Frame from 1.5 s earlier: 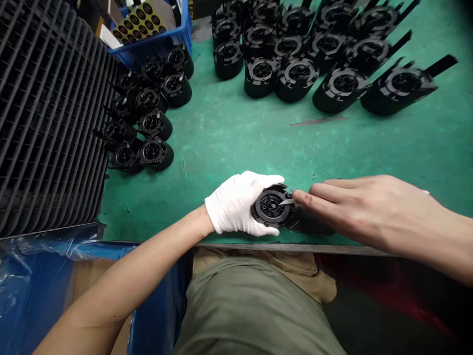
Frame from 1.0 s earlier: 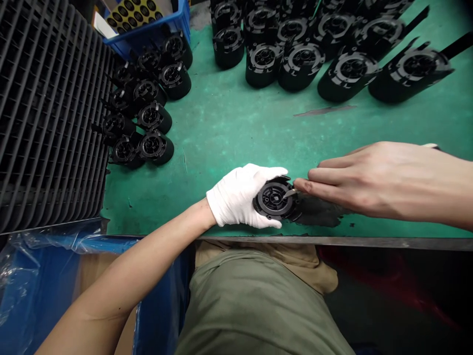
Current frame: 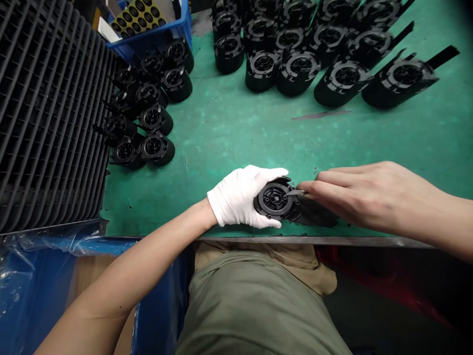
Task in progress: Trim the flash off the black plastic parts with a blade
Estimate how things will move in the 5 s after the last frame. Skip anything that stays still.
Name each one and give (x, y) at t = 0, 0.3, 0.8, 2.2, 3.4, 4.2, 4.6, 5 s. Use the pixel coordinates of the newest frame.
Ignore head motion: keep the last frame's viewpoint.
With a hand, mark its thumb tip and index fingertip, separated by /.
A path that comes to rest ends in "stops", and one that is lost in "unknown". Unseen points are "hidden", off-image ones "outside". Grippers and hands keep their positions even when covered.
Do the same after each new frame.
black round plastic part: (276, 199) (275, 199) (276, 199) (263, 187) (264, 192) (267, 200) (263, 203) (263, 202)
trimming knife with white handle: (302, 191) (300, 195) (315, 184) (320, 211) (286, 202) (289, 213) stops
left hand: (281, 232)/(285, 173) (282, 231)/(286, 174) (281, 234)/(286, 174) (285, 214)/(259, 161) (269, 229)/(270, 171) (275, 235)/(258, 190) (274, 245)/(250, 195) (269, 242)/(276, 177)
right hand: (315, 192)/(306, 193) (315, 198)/(307, 205) (318, 192)/(308, 187) (315, 219)/(302, 198) (289, 213)/(286, 209) (294, 226)/(293, 226) (300, 225)/(292, 217) (303, 221)/(293, 217)

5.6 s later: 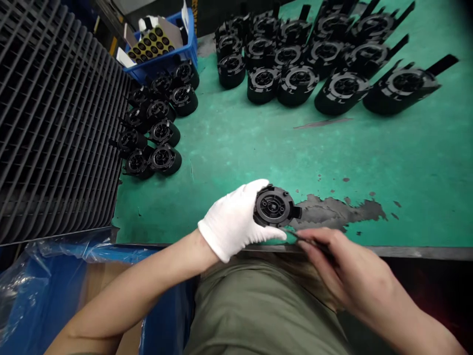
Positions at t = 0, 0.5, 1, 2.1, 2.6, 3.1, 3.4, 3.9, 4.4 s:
black round plastic part: (273, 207) (291, 221) (290, 222) (286, 222) (281, 223) (264, 203) (264, 200) (291, 205) (303, 204)
trimming knife with white handle: (305, 240) (319, 218) (316, 217) (312, 211) (343, 195) (360, 170) (363, 165) (354, 193) (332, 199)
left hand: (288, 244)/(267, 181) (304, 269)/(294, 199) (309, 261)/(292, 212) (307, 255)/(283, 218) (294, 249)/(278, 221) (249, 207)/(250, 182) (275, 231)/(253, 184) (284, 201)/(281, 182) (326, 246)/(299, 179)
right hand: (307, 242)/(300, 237) (323, 230)/(309, 214) (331, 231)/(307, 211) (331, 213)/(303, 209) (346, 201)/(325, 187) (362, 176)/(356, 172) (368, 177)/(364, 171) (359, 201)/(359, 199) (344, 209)/(342, 206)

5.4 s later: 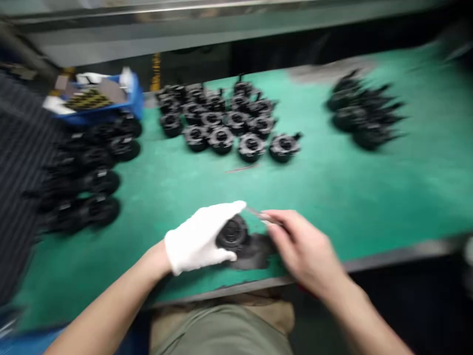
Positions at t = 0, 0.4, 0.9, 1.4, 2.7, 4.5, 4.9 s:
trimming knife with white handle: (266, 218) (253, 226) (249, 224) (243, 219) (248, 217) hidden (248, 223)
left hand: (225, 251)/(234, 207) (237, 266)/(232, 207) (237, 263)/(235, 211) stops
right hand: (266, 226)/(254, 221) (259, 235)/(246, 223) (274, 228)/(243, 222) (267, 214)/(240, 215) (262, 220)/(250, 201) unknown

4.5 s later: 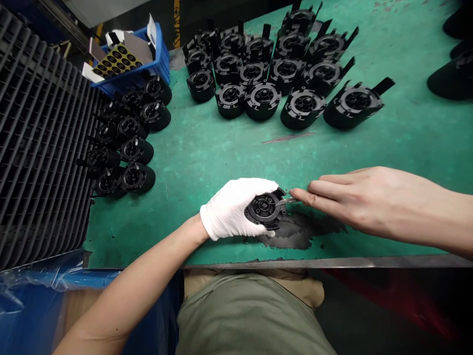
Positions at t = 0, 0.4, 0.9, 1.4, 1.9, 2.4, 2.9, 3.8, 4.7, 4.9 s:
black round plastic part: (265, 207) (265, 207) (269, 209) (268, 210) (269, 210) (268, 207) (251, 142) (257, 213) stops
trimming knife with white handle: hidden (295, 203) (313, 219) (294, 222) (299, 216) (327, 212) (351, 219) (288, 215) stops
left hand: (275, 240)/(279, 188) (276, 241)/(281, 188) (284, 239)/(267, 179) (283, 244)/(276, 187) (284, 246)/(278, 189) (283, 235)/(270, 159) (278, 209)/(272, 118) (266, 248)/(269, 186) (269, 240)/(269, 189) (269, 239)/(268, 189)

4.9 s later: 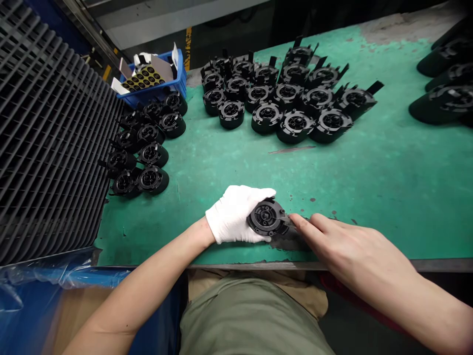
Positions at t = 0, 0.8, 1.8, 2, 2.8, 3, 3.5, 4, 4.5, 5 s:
black round plastic part: (267, 217) (267, 218) (276, 212) (280, 217) (279, 217) (290, 219) (296, 217) stops
trimming knife with white handle: (291, 220) (289, 221) (306, 224) (300, 224) (298, 224) (339, 223) (323, 228) (320, 229) stops
left hand: (275, 242)/(274, 195) (275, 242)/(276, 196) (295, 245)/(273, 197) (303, 238)/(277, 201) (292, 231)/(281, 198) (276, 236)/(308, 198) (290, 238)/(313, 198) (291, 231)/(312, 199) stops
right hand: (325, 244)/(289, 218) (324, 242)/(286, 221) (311, 234)/(297, 215) (308, 238)/(297, 218) (328, 237)/(301, 224) (346, 236)/(320, 217) (338, 239)/(319, 219) (357, 248)/(320, 224) (363, 257)/(317, 221) (361, 251)/(314, 227)

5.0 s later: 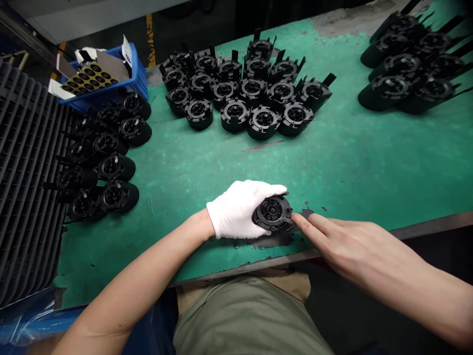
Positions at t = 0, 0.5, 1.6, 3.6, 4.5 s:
black round plastic part: (273, 213) (271, 213) (271, 211) (200, 114) (252, 208)
trimming knife with white handle: (294, 221) (292, 220) (297, 215) (315, 205) (280, 226)
left hand: (272, 227)/(285, 193) (270, 226)/(285, 193) (268, 225)/(285, 191) (265, 189)/(233, 107) (260, 239)/(256, 195)
right hand: (331, 235)/(290, 219) (330, 232)/(290, 220) (314, 222)/(292, 213) (321, 216)/(307, 206) (289, 234)/(271, 218)

